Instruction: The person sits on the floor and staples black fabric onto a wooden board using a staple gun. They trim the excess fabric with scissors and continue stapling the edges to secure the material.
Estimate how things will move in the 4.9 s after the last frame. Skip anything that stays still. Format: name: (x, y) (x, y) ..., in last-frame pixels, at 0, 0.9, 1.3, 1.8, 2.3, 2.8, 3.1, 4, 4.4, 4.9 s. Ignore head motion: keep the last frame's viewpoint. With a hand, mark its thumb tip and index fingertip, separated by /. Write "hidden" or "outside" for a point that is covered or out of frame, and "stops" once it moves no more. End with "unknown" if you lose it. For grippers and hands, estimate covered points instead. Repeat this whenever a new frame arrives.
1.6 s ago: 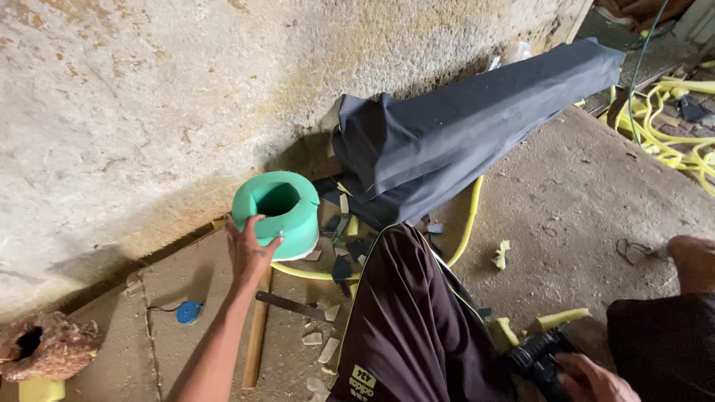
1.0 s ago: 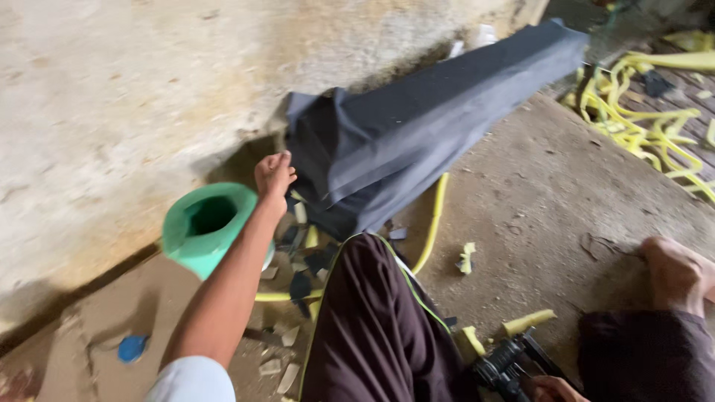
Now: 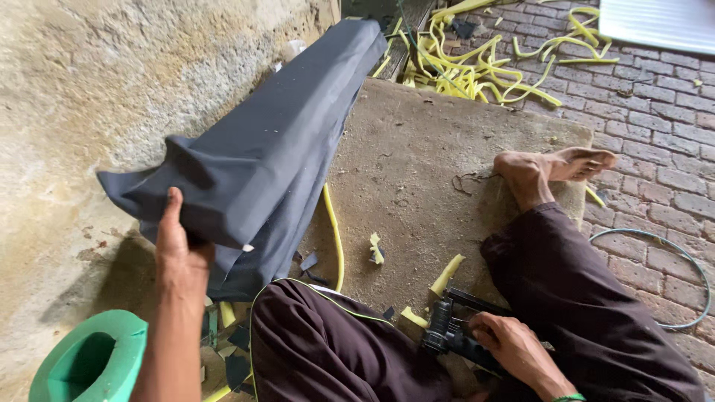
tapered plywood board with green logo: hidden (442, 152) (437, 153) (431, 153) (453, 179) (453, 179) (453, 179) (438, 146) (443, 134) (443, 133)
black fabric piece with beige backing: (285, 134) (475, 166) (470, 167) (468, 166) (494, 195) (494, 195) (494, 195) (475, 158) (479, 145) (477, 145)
left hand: (170, 186)/(186, 179) (414, 245)/(440, 231) (381, 255)/(390, 249) (376, 256)/(378, 257) (445, 279)/(443, 270) (501, 365)/(505, 343) (444, 258)/(449, 242) (394, 216)/(373, 206) (390, 216)/(377, 214) (388, 223)/(389, 218)
right hand: (474, 334)/(473, 326) (480, 333)/(477, 322) (466, 278)/(470, 257) (457, 281)/(456, 275) outside outside (678, 370)/(686, 358) (448, 253)/(454, 255) (478, 218)/(473, 225) (486, 220)/(477, 225)

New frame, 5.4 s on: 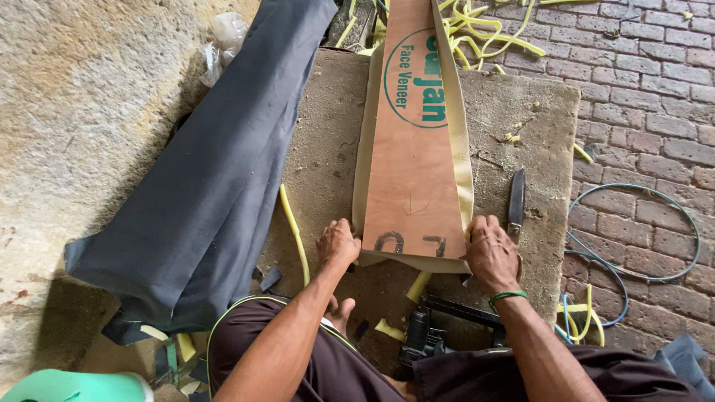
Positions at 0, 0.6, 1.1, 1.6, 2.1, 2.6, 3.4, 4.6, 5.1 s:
tapered plywood board with green logo: (414, 125) (413, 123) (413, 121) (420, 117) (420, 117) (422, 117) (427, 113) (439, 105) (424, 120)
black fabric piece with beige backing: (459, 136) (461, 135) (460, 135) (468, 129) (464, 131) (466, 130) (473, 136) (471, 152) (471, 152)
left hand: (356, 241)/(346, 228) (349, 229)/(346, 216) (355, 240)/(356, 227) (363, 243)/(363, 226) (356, 251)/(353, 233) (363, 244)/(356, 231) (385, 252)/(391, 224) (371, 203)/(376, 207) (388, 218)/(378, 203)
right hand: (475, 235)/(476, 234) (483, 229)/(486, 225) (450, 230)/(465, 223) (461, 215)/(465, 209) (455, 212)/(451, 208) (456, 212)/(450, 208) (464, 212)/(463, 199) (478, 208)/(475, 200) (463, 226)/(468, 222)

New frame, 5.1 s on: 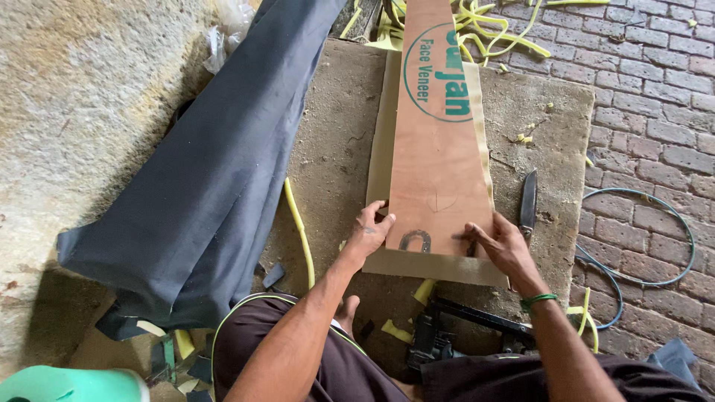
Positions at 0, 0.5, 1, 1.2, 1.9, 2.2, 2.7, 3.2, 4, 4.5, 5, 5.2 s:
black fabric piece with beige backing: (480, 151) (480, 151) (480, 151) (480, 151) (480, 151) (480, 151) (478, 146) (481, 143) (480, 147) (482, 145) (486, 142) (489, 138)
black pneumatic staple gun: (449, 333) (449, 333) (449, 333) (449, 333) (449, 333) (449, 333) (449, 333) (449, 333) (449, 333) (453, 341) (458, 340) (459, 344)
left hand: (396, 215)/(384, 199) (404, 232)/(384, 200) (402, 232)/(384, 199) (403, 232)/(383, 199) (402, 230)/(382, 197) (409, 233)/(403, 218) (413, 255)/(426, 248) (419, 253)/(428, 241) (423, 239)/(420, 241) (429, 239)/(420, 227) (440, 229)/(407, 180) (439, 226)/(407, 179)
right hand: (472, 227)/(476, 222) (480, 243)/(481, 220) (482, 243)/(486, 216) (482, 243)/(485, 215) (477, 243)/(482, 218) (456, 266)/(461, 250) (446, 272)/(449, 259) (447, 257)/(451, 246) (452, 253)/(443, 241) (442, 346)/(449, 329) (453, 361)/(456, 312) (457, 360)/(457, 307)

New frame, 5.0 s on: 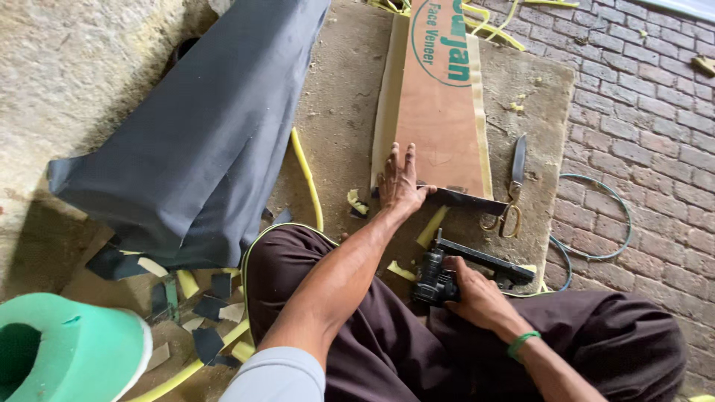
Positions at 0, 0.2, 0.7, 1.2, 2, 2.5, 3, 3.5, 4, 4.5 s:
tapered plywood board with green logo: (439, 85) (442, 83) (442, 84) (447, 85) (444, 84) (440, 87) (448, 76) (492, 143) (553, 282) (601, 299)
black fabric piece with beige backing: (480, 112) (483, 109) (483, 108) (485, 107) (484, 107) (480, 110) (484, 108) (427, 155) (576, 227) (599, 319)
black pneumatic staple gun: (460, 277) (464, 276) (512, 209) (486, 187) (488, 183) (471, 233) (503, 272) (618, 342) outside outside
left hand: (437, 189)/(410, 141) (436, 186)/(410, 140) (435, 185)/(410, 143) (434, 184)/(412, 145) (433, 184)/(412, 146) (431, 185)/(407, 144) (409, 177)/(386, 169) (463, 270)/(440, 263) outside (672, 347)/outside
right hand: (448, 305)/(452, 261) (453, 302)/(455, 255) (496, 224)/(507, 202) (477, 196)/(495, 197) (478, 195)/(484, 182) (467, 273)/(458, 225) (457, 261)/(460, 249) (514, 270)/(506, 267) (628, 372)/(633, 349) (652, 395)/(647, 359)

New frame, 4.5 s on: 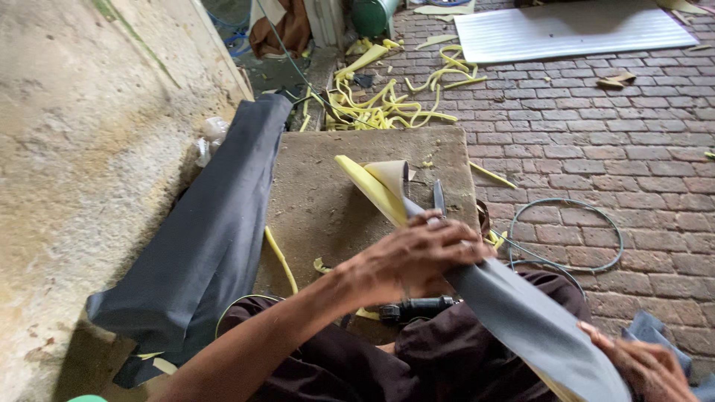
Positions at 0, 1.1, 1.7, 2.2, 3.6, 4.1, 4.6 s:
tapered plywood board with green logo: (469, 279) (310, 159) (341, 234) (333, 175) (351, 168) (347, 164) (346, 163)
black fabric piece with beige backing: (497, 299) (422, 142) (371, 218) (308, 189) (376, 164) (372, 161) (371, 160)
left hand: (459, 286)/(497, 258) (128, 9)/outside (348, 265)/(348, 263) (339, 237)/(342, 238) (340, 258)/(329, 253) (353, 246)/(347, 248) (349, 242)/(343, 242)
right hand: (594, 359)/(576, 326) (415, 334)/(414, 311) (396, 301)/(391, 296) (377, 219)/(377, 223) (379, 259)/(380, 250) stops

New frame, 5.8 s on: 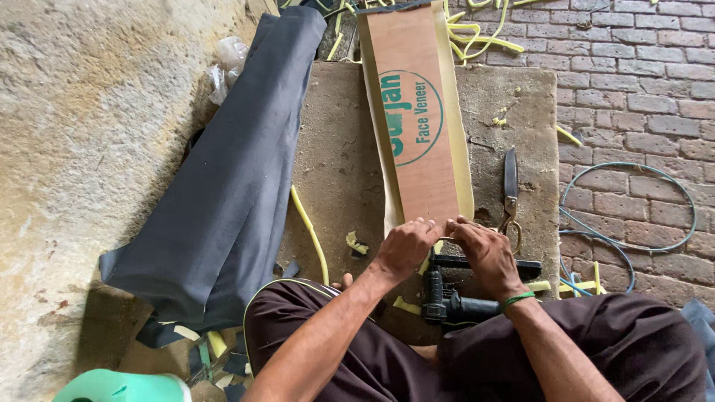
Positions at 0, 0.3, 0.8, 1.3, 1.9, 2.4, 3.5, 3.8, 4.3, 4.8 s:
tapered plywood board with green logo: (414, 121) (415, 123) (430, 133) (414, 127) (407, 127) (406, 128) (404, 131) (406, 135) (433, 126) (426, 134)
black fabric piece with beige backing: (455, 121) (455, 120) (472, 129) (451, 127) (445, 126) (441, 125) (440, 128) (445, 133) (472, 123) (465, 130)
black pneumatic staple gun: (460, 293) (460, 293) (460, 293) (460, 293) (478, 278) (484, 231) (478, 270) (462, 313) (462, 305) (462, 305)
left hand: (427, 235)/(435, 230) (443, 220)/(439, 218) (469, 236)/(463, 224) (435, 238)/(436, 226) (443, 240)/(434, 233) (443, 233)/(432, 235) (434, 235)/(427, 221) (423, 251)/(416, 242) (478, 237)/(465, 226) (459, 231)/(452, 226)
right hand: (455, 237)/(450, 228) (458, 236)/(457, 229) (487, 221)/(460, 210) (463, 232)/(448, 231) (481, 293)/(468, 265) (482, 250)/(498, 244) (482, 295)/(471, 262) (461, 330)/(449, 295) (466, 207)/(450, 203) (491, 226)/(471, 215)

